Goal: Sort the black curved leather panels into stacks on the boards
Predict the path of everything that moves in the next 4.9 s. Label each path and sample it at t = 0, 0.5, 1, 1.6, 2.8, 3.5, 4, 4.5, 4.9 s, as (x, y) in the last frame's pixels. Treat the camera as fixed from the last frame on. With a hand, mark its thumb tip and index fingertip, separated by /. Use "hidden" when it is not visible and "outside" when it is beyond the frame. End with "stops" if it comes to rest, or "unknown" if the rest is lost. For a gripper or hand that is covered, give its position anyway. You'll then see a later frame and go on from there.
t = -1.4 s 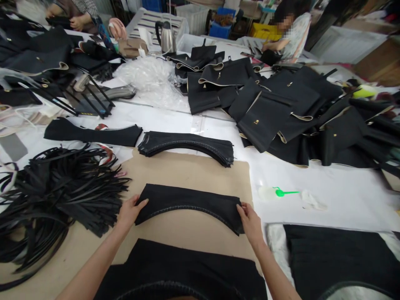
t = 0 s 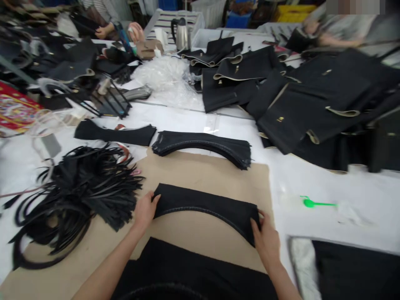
black curved leather panel: (205, 204) (212, 204) (213, 204) (211, 204) (205, 217) (205, 217) (205, 217) (205, 217) hidden
black curved leather panel: hidden hidden hidden hidden (203, 286) outside (181, 292) (193, 255) (209, 212)
left hand: (159, 195)/(156, 199) (178, 209)/(180, 200) (177, 208)/(180, 199) (180, 210)/(185, 201) outside/(209, 298) outside unknown
right hand: (256, 219)/(259, 212) (263, 223)/(261, 212) (265, 222)/(260, 216) (264, 221)/(260, 215) outside outside/(236, 298) outside (275, 290)/(268, 273) (262, 230)/(259, 223)

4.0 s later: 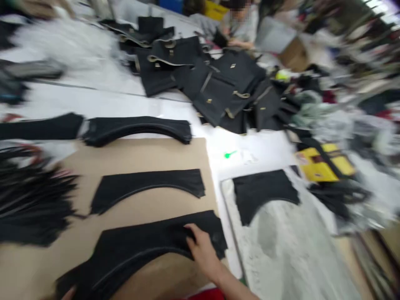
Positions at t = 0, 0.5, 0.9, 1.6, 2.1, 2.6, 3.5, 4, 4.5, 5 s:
black curved leather panel: (147, 240) (153, 212) (164, 180) (159, 178) (161, 178) (160, 180) (162, 179) (162, 177) (163, 181) (158, 185)
right hand: (194, 242)/(189, 230) (207, 206)/(206, 201) (203, 179)/(202, 177) (204, 180)/(206, 174) (202, 180)/(207, 173) (199, 180)/(205, 175) (199, 179)/(204, 175) (205, 179)/(207, 173) (204, 185)/(200, 182) (183, 226)/(178, 222)

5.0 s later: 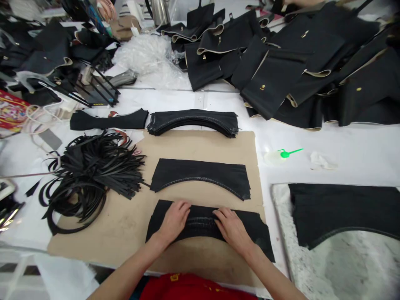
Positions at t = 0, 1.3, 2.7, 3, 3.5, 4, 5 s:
black curved leather panel: (203, 215) (191, 216) (180, 185) (177, 204) (169, 223) (155, 219) (198, 174)
left hand: (186, 209)/(190, 206) (195, 244)/(198, 227) (184, 232)/(186, 220) (152, 217)/(165, 217) (135, 222)/(142, 216) (107, 230)/(112, 218) (165, 175)/(163, 174)
right hand: (220, 219)/(214, 214) (204, 219)/(195, 213) (193, 195)/(186, 189) (186, 215)/(176, 208) (182, 234)/(174, 230) (206, 230)/(202, 218) (243, 180)/(247, 175)

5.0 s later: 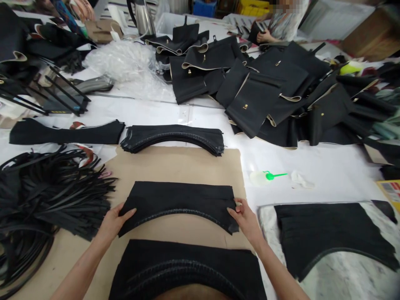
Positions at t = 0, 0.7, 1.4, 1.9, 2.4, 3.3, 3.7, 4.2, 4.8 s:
black curved leather panel: (180, 203) (182, 201) (182, 203) (180, 202) (184, 202) (186, 203) (185, 204) (181, 211) (181, 211)
left hand: (138, 209)/(136, 204) (137, 206)/(133, 208) (130, 207)/(125, 213) (129, 210)/(125, 209) (132, 208)/(125, 206) (130, 218)/(129, 208) (132, 220)/(135, 210) (176, 277)/(183, 265) (177, 278)/(186, 269)
right hand: (230, 208)/(234, 201) (232, 211)/(235, 201) (228, 210)/(234, 202) (228, 210)/(234, 202) (233, 209)/(236, 201) (232, 211)/(234, 208) (233, 215)/(233, 211) (213, 281)/(207, 269) (211, 279)/(203, 277)

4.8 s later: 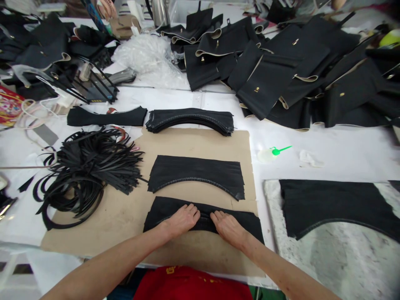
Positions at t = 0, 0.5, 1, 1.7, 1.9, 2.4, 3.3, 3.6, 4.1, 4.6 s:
black curved leather panel: (205, 213) (202, 207) (203, 198) (200, 212) (200, 213) (200, 195) (197, 175) stops
left hand: (194, 218)/(200, 214) (203, 231)/(210, 223) (176, 211)/(178, 208) (159, 218)/(156, 210) (161, 214)/(158, 208) (154, 192)/(153, 186) (154, 178)/(152, 180) (151, 180)/(151, 182) (153, 180)/(151, 183) (155, 180)/(152, 183)
right hand: (219, 222)/(213, 221) (220, 210)/(218, 212) (233, 221)/(226, 212) (255, 233)/(260, 230) (255, 232)/(260, 234) (262, 214)/(263, 215) (237, 185)/(243, 181) (235, 184)/(241, 181) (237, 185)/(241, 182) (242, 185)/(243, 180)

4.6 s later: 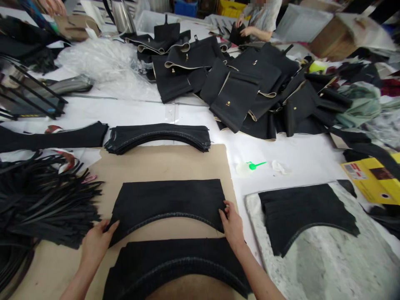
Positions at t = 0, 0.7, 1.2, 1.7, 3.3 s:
black curved leather panel: (170, 206) (176, 206) (170, 206) (170, 205) (254, 285)
stack of black curved leather panels: (170, 195) (174, 200) (170, 198) (170, 198) (262, 286)
left hand: (116, 221)/(112, 226) (109, 224)/(104, 224) (120, 207)/(112, 206) (122, 207)/(115, 212) (193, 259)/(189, 241)
right hand: (223, 210)/(224, 203) (219, 208)/(223, 202) (220, 198)/(223, 193) (220, 198)/(224, 195) outside/(326, 290)

